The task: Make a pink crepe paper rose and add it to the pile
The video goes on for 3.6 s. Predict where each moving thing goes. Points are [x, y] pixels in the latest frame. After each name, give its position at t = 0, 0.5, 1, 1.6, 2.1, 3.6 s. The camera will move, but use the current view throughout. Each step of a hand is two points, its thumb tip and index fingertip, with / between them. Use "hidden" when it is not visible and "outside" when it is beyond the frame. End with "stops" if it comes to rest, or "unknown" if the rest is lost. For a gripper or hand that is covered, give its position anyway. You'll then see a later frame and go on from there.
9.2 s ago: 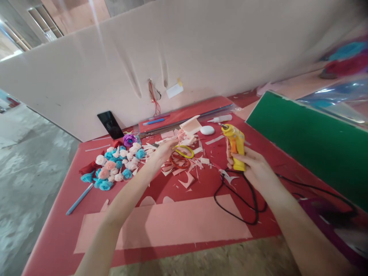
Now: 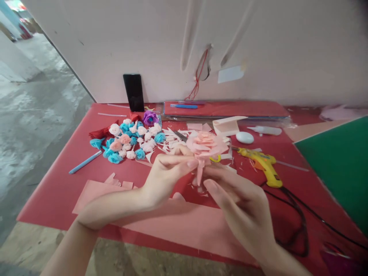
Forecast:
pink crepe paper rose: [205, 146] [208, 154] [210, 155] [210, 157] [204, 155] [209, 158]
left hand: [198, 158]/[199, 184] [203, 167]/[206, 193] [209, 169]/[209, 196] [213, 173]/[207, 185] [205, 173]/[206, 179] [210, 177]/[207, 195]
right hand: [202, 176]/[193, 180] [201, 176]/[204, 200] [205, 173]/[213, 202] [209, 178]/[220, 205] [205, 176]/[205, 196] [209, 178]/[208, 200]

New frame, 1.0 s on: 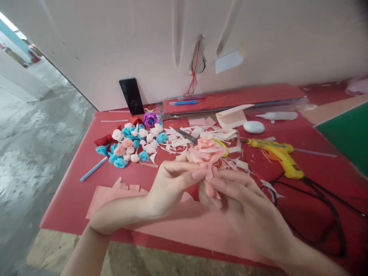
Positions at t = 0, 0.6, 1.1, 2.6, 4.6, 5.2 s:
pink crepe paper rose: [208, 153] [207, 155] [201, 152] [206, 155] [196, 150] [205, 150]
left hand: [207, 167]/[211, 196] [209, 171]/[207, 185] [202, 172]/[204, 179] [208, 176]/[208, 195] [206, 167]/[210, 165] [216, 163]/[215, 167]
right hand: [203, 172]/[215, 202] [207, 177]/[222, 206] [203, 175]/[206, 196] [207, 177]/[208, 201] unknown

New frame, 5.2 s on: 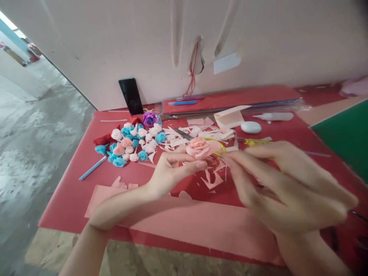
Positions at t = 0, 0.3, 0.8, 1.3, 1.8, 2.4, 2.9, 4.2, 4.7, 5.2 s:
pink crepe paper rose: [202, 149] [195, 145] [189, 151] [194, 149] [188, 144] [205, 167] [200, 156] [211, 163] [213, 171] [209, 180]
left hand: [212, 161]/[211, 165] [201, 158]/[202, 162] [201, 164]/[211, 173] [203, 162]/[207, 165] [198, 155]/[201, 163] [194, 161]/[189, 168] [206, 169]/[200, 171] [194, 164]/[182, 181] [198, 170]/[186, 190] [204, 172]/[198, 175]
right hand: [231, 153]/[223, 158] [285, 134]/[258, 147] [201, 167]/[205, 185] [201, 168]/[201, 186] [198, 164]/[195, 171] [202, 161]/[196, 167] [202, 167]/[194, 173] [204, 156]/[201, 166] [203, 162]/[207, 180] [205, 159]/[188, 163]

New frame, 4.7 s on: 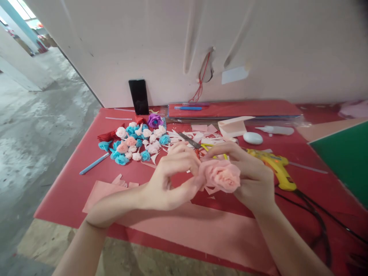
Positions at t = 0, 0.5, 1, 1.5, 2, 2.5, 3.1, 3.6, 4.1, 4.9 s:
pink crepe paper rose: [221, 176] [217, 183] [215, 182] [218, 174] [214, 169] [213, 163] [209, 167] [207, 171] [216, 172] [214, 180]
left hand: [209, 172]/[195, 191] [214, 175]/[208, 178] [212, 169]/[214, 174] [202, 164]/[213, 160] [191, 166]/[209, 155] [201, 164]/[203, 166] [210, 172]/[196, 176] [217, 176]/[196, 176] [223, 187]/[208, 158] [216, 186]/[218, 166]
right hand: [210, 166]/[212, 184] [212, 164]/[197, 166] [211, 164]/[197, 166] [212, 161]/[207, 172] [210, 162]/[206, 172] [207, 169]/[211, 183] [206, 174]/[214, 190] [205, 180]/[209, 197] [211, 171]/[212, 187] [213, 166]/[208, 179]

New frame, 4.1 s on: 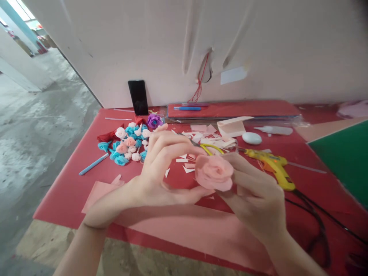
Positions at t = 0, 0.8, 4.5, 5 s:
pink crepe paper rose: [214, 172] [212, 180] [189, 163] [170, 184]
left hand: [220, 187]/[206, 159] [214, 186]/[215, 166] unknown
right hand: [209, 171]/[210, 187] [211, 166]/[206, 179] [193, 159]/[185, 164] [176, 174]/[166, 181]

